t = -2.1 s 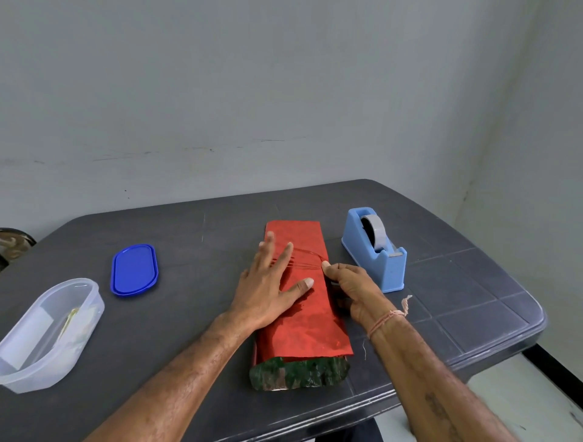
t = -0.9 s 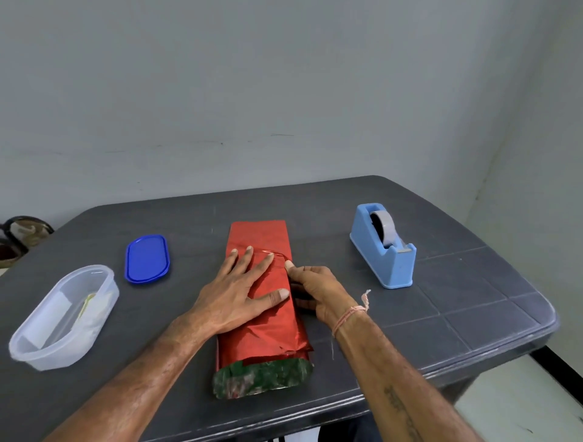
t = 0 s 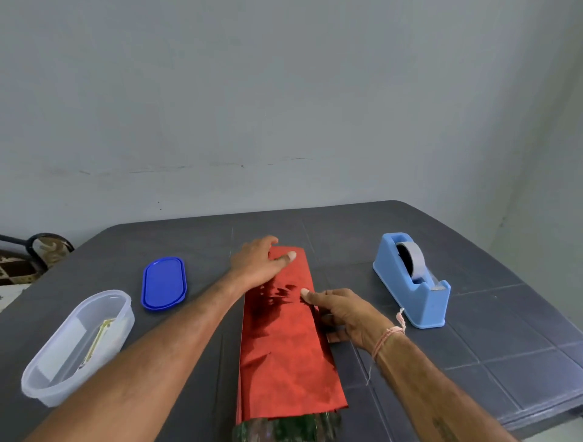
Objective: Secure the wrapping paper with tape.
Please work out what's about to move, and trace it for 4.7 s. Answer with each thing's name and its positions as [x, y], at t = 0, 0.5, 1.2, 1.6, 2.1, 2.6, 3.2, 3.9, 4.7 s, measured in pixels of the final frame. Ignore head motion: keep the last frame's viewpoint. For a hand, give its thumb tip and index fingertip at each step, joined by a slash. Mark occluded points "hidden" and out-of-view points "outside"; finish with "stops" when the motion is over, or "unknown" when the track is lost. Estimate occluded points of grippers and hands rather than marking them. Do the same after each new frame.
left hand: [296, 253]/[277, 243] [306, 257]/[296, 258] [327, 340]/[295, 285] [317, 333]/[294, 286] [321, 339]/[295, 287] [326, 348]/[296, 287] stops
right hand: [298, 292]/[307, 303] [300, 292]/[308, 305] [302, 293]/[308, 309] [303, 298]/[308, 310] [428, 263]/[432, 276] [429, 278]/[429, 280] [431, 280]/[430, 283] [435, 292]/[431, 289] [437, 303]/[431, 308]

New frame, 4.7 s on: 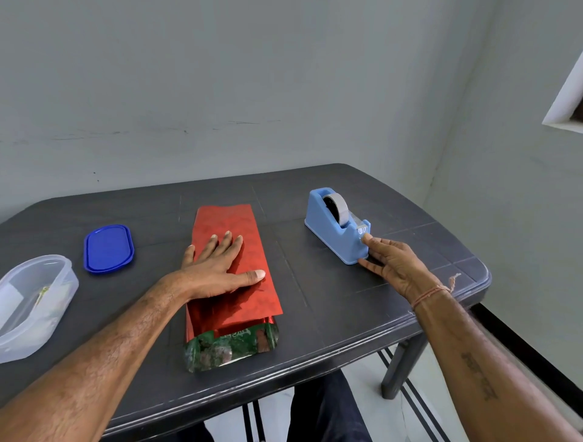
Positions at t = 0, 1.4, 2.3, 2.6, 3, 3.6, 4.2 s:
piece of clear tape: [363, 231] [298, 256] [260, 274] [259, 275] [256, 278] stops
left hand: [263, 271]/[242, 236] [273, 280]/[243, 236] [278, 283]/[243, 237] stops
right hand: [363, 237]/[360, 243] [296, 260]/[298, 271] [259, 273]/[270, 280] [256, 274]/[269, 280] [252, 277]/[262, 283] [252, 281]/[265, 271] [259, 285]/[270, 266]

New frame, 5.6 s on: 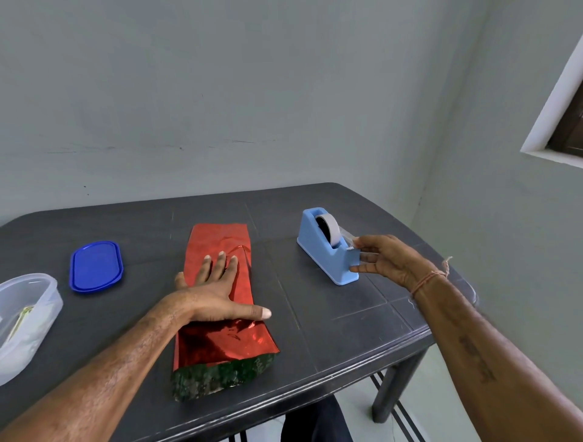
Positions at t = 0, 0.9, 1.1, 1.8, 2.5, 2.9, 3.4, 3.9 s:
piece of clear tape: [350, 239] [360, 269] [306, 268] [253, 263] [247, 269] [245, 275] [249, 266] hidden
left hand: [270, 313]/[233, 259] [268, 297]/[235, 259] [250, 265]/[240, 254] [258, 281]/[247, 247] [258, 284]/[246, 247] [256, 284]/[246, 248] [255, 285]/[245, 247] [253, 286]/[236, 238]
right hand: [351, 245]/[349, 246] [357, 269]/[355, 279] [307, 271]/[304, 281] [253, 262]/[253, 269] [243, 265]/[247, 276] [242, 274]/[255, 267] [248, 263]/[252, 270] [248, 248]/[250, 265]

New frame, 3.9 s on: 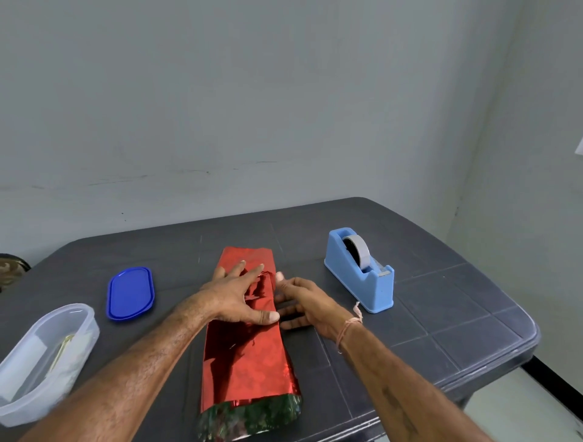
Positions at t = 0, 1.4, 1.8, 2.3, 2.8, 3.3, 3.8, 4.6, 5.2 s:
piece of clear tape: hidden hidden hidden hidden [378, 259] [385, 272] [388, 285] [295, 285] [274, 275]
left hand: [280, 319]/[262, 263] [267, 310]/[263, 263] [270, 310]/[263, 268] [269, 312]/[263, 269] [264, 312]/[262, 270] [267, 311]/[262, 271] [268, 310]/[263, 270] stops
right hand: [274, 276]/[276, 292] [266, 263]/[267, 268] [288, 254]/[290, 261] [375, 259]/[383, 271] [380, 264]/[378, 267] [385, 278]/[389, 283] [387, 285]/[385, 294] [298, 285]/[301, 297] [276, 275]/[278, 280]

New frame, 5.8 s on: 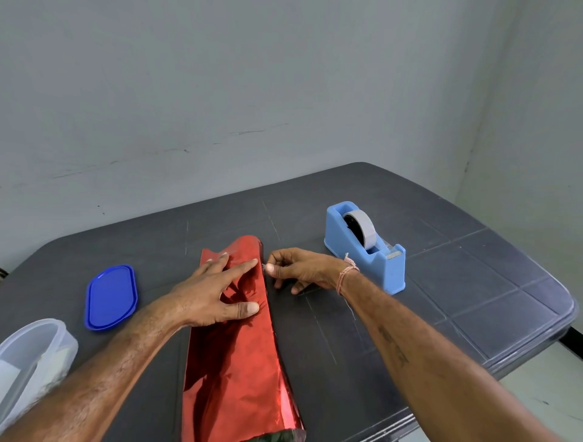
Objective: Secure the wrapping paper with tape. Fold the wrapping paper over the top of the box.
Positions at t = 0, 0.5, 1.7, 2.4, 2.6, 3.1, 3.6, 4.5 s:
box wrapped in red foil paper: [233, 335] [233, 335] [233, 335] [238, 333] [235, 332] [200, 315] [196, 331] [184, 349]
left hand: [258, 309]/[254, 260] [257, 310]/[254, 259] [257, 310]/[254, 259] [233, 281]/[207, 284] [226, 274]/[217, 278] [191, 261]/[153, 221] [170, 270]/[161, 231] [180, 295]/[202, 256]
right hand: [263, 266]/[269, 271] [260, 269]/[267, 273] [265, 276]/[275, 263] [254, 278]/[262, 289] [245, 271]/[257, 274] [227, 245]/[236, 210] [225, 259]/[228, 212] [233, 241]/[209, 246]

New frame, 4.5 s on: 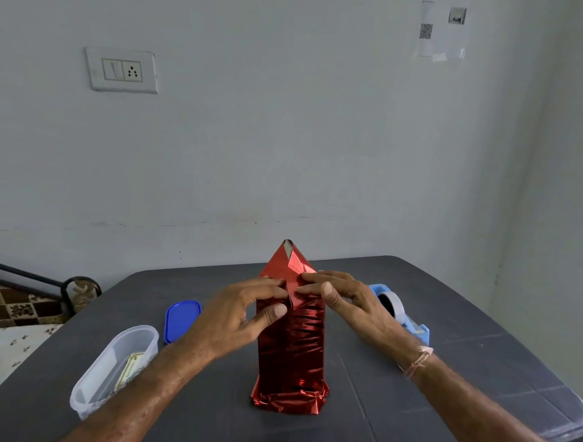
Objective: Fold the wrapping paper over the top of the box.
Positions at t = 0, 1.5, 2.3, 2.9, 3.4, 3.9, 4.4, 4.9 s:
left hand: [287, 307]/[291, 292] [289, 267]/[290, 261] [290, 275]/[288, 280] [296, 291]/[301, 270] [296, 309]/[300, 272] [300, 310]/[298, 271] [301, 312]/[292, 271] [299, 311]/[290, 263]
right hand: [323, 282]/[300, 285] [303, 325]/[289, 296] [304, 337]/[287, 303] [303, 338]/[287, 304] [304, 344]/[287, 307] [304, 345]/[289, 318] [302, 347]/[289, 323] [314, 310]/[303, 281]

